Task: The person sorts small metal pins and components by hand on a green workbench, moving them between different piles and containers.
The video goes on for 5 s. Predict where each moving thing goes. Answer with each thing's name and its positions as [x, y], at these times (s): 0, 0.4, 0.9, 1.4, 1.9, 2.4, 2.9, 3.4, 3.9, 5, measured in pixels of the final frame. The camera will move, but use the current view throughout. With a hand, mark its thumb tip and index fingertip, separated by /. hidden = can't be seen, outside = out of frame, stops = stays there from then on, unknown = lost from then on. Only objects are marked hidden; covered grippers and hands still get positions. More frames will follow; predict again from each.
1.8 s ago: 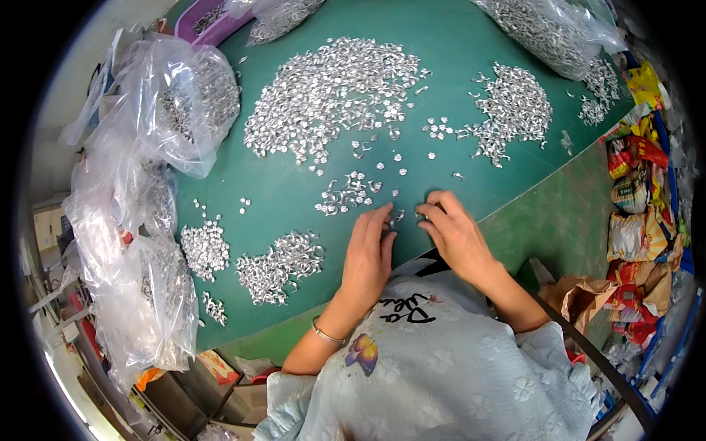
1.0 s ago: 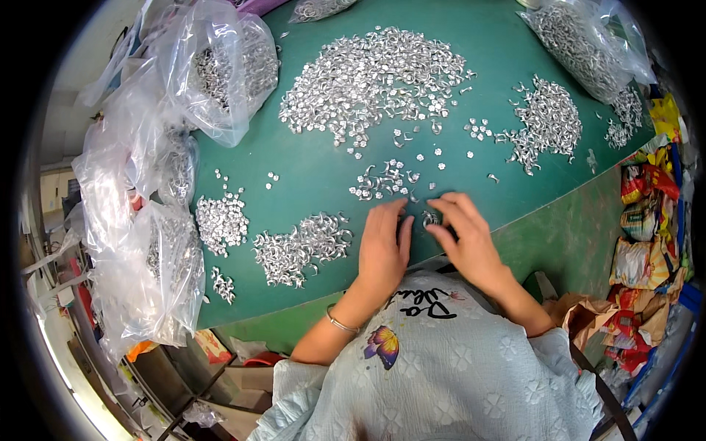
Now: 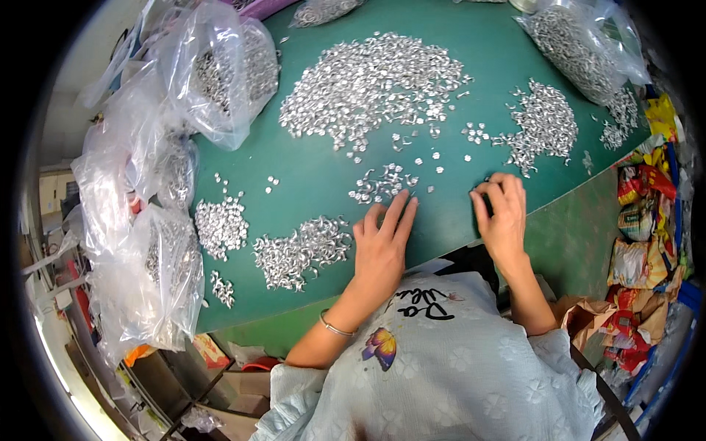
left hand: [397, 235]/[410, 202] [400, 234]/[399, 218] [354, 240]/[354, 229] [378, 229]/[374, 208] [378, 231]/[372, 214] [382, 233]/[374, 217] [385, 237]/[378, 219] [416, 258]/[409, 238] [391, 242]/[388, 226] [394, 200]/[400, 179]
right hand: [475, 194]/[481, 190] [478, 179]/[488, 170] [487, 155]/[490, 138] [418, 220]/[404, 196] [393, 200]/[386, 185] [404, 208]/[397, 188] [410, 214]/[405, 200] [401, 211]/[395, 203] [399, 206]/[397, 198] [470, 189]/[472, 174]

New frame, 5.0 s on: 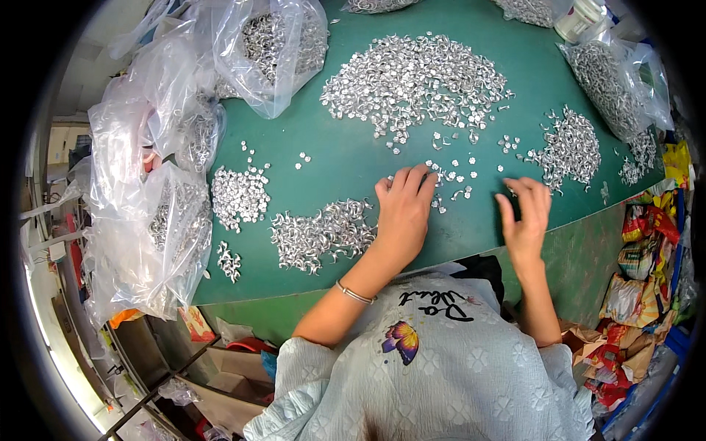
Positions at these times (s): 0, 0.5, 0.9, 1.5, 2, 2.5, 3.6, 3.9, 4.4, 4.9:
bunch of round silver pieces: hidden hidden hidden hidden hidden hidden [456, 179] [461, 175] [424, 184] [435, 186]
left hand: [422, 197]/[433, 178] [409, 207]/[412, 188] [410, 223]/[414, 203] [395, 225]/[396, 206] [390, 226]/[393, 208] [386, 234]/[385, 211] [416, 211]/[411, 175] [451, 210]/[442, 167] [425, 195]/[412, 154] [410, 223]/[407, 193]
right hand: [496, 199]/[501, 185] [450, 216]/[447, 205] [480, 220]/[478, 210] [444, 185]/[445, 171] [455, 200]/[456, 192] [413, 221]/[409, 208] [507, 194]/[514, 191] [478, 185]/[479, 159] [436, 216]/[438, 174] [445, 208]/[443, 174]

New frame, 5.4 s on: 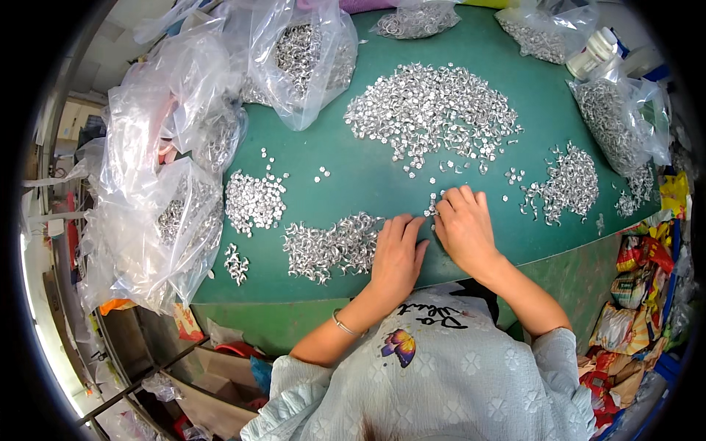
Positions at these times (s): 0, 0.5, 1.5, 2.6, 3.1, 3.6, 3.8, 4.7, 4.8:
bunch of round silver pieces: [438, 204] [450, 205] [300, 173] stops
tiny cross-shaped silver pin: hidden [543, 107] [522, 81] stops
left hand: [424, 245]/[422, 218] [453, 229]/[463, 204] [359, 250]/[356, 232] [384, 240]/[385, 226] [393, 255]/[393, 234] [361, 218]/[358, 205] [371, 206]/[368, 194] [406, 226]/[408, 204] [414, 224]/[413, 201]
right hand: [437, 218]/[441, 215] [542, 108]/[544, 104] [308, 188]/[294, 173] [368, 168]/[359, 135] [438, 223]/[425, 197] [417, 193]/[414, 179] [382, 196]/[381, 185] [444, 240]/[441, 232] [472, 224]/[472, 218]

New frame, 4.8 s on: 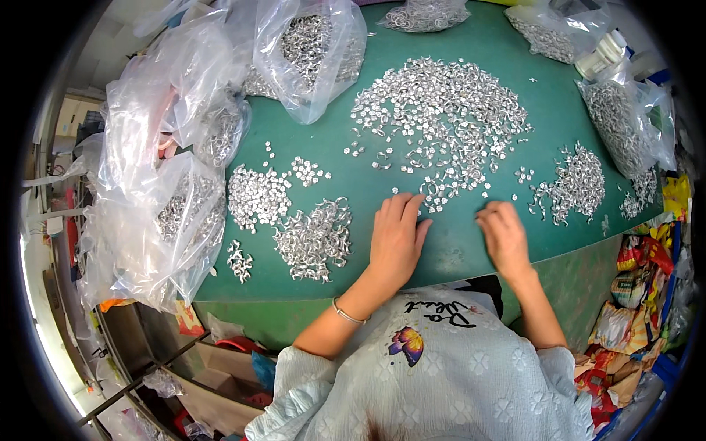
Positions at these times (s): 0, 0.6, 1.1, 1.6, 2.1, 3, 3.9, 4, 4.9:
left hand: [423, 221]/[423, 198] [417, 212]/[415, 201] [418, 218]/[422, 209] [418, 193]/[420, 182] [417, 205]/[425, 190] [422, 207]/[429, 195] [430, 246]/[440, 230] [430, 247]/[440, 228] [425, 220]/[429, 205]
right hand: [481, 222]/[481, 216] [466, 196]/[467, 187] [462, 197]/[464, 193] [438, 190]/[442, 184] [448, 193]/[451, 191] [448, 201]/[440, 194] [451, 212]/[449, 208] [458, 224]/[458, 219] [528, 207]/[541, 204]

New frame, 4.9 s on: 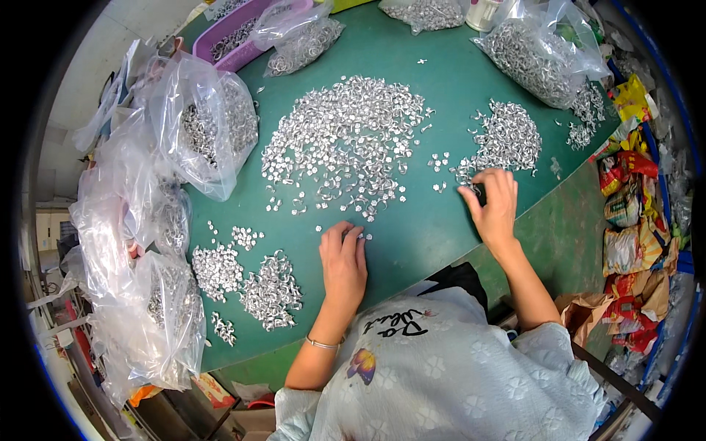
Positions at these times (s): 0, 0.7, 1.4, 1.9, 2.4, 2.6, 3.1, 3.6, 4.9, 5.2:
left hand: [362, 241]/[359, 227] [347, 250]/[345, 233] [318, 279]/[312, 267] [359, 241]/[360, 222] [367, 255]/[361, 239] [365, 257]/[362, 243] [374, 265]/[370, 250] [385, 266]/[373, 243] [321, 283]/[313, 270] [314, 267]/[302, 249]
right hand: [462, 188]/[473, 180] [385, 234]/[390, 233] [391, 240]/[386, 227] [396, 219]/[388, 207] [385, 246]/[377, 236] [389, 203]/[379, 192] [390, 224]/[383, 212] [401, 244]/[400, 236] [393, 224]/[389, 218] [388, 250]/[386, 239]

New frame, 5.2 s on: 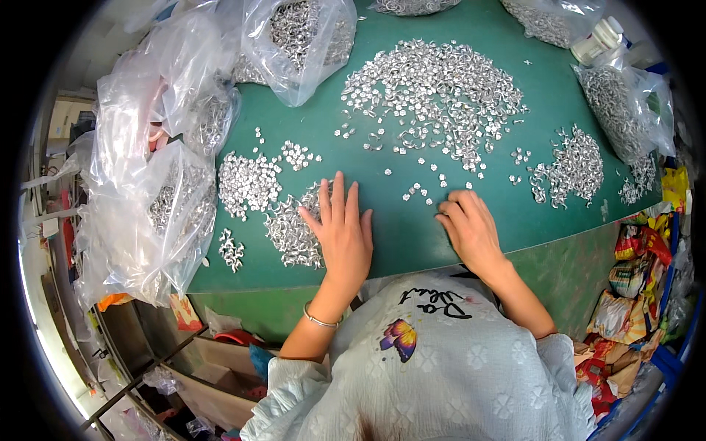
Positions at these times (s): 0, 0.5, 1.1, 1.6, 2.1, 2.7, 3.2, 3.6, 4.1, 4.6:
left hand: [359, 213]/[354, 190] [443, 216]/[439, 171] [431, 204]/[444, 171] [440, 211]/[459, 188] [425, 213]/[437, 193] [412, 213]/[421, 196] [410, 181]/[411, 174] [416, 193]/[419, 186] [418, 195]/[422, 179] [430, 217]/[435, 199]
right hand: [441, 222]/[446, 210] [479, 163]/[490, 133] [472, 202]/[471, 185] [488, 174]/[491, 167] [480, 165]/[483, 162] [469, 209]/[472, 205] [448, 188]/[448, 180] [451, 202]/[448, 194] [450, 178]/[448, 169] [457, 197]/[459, 193]

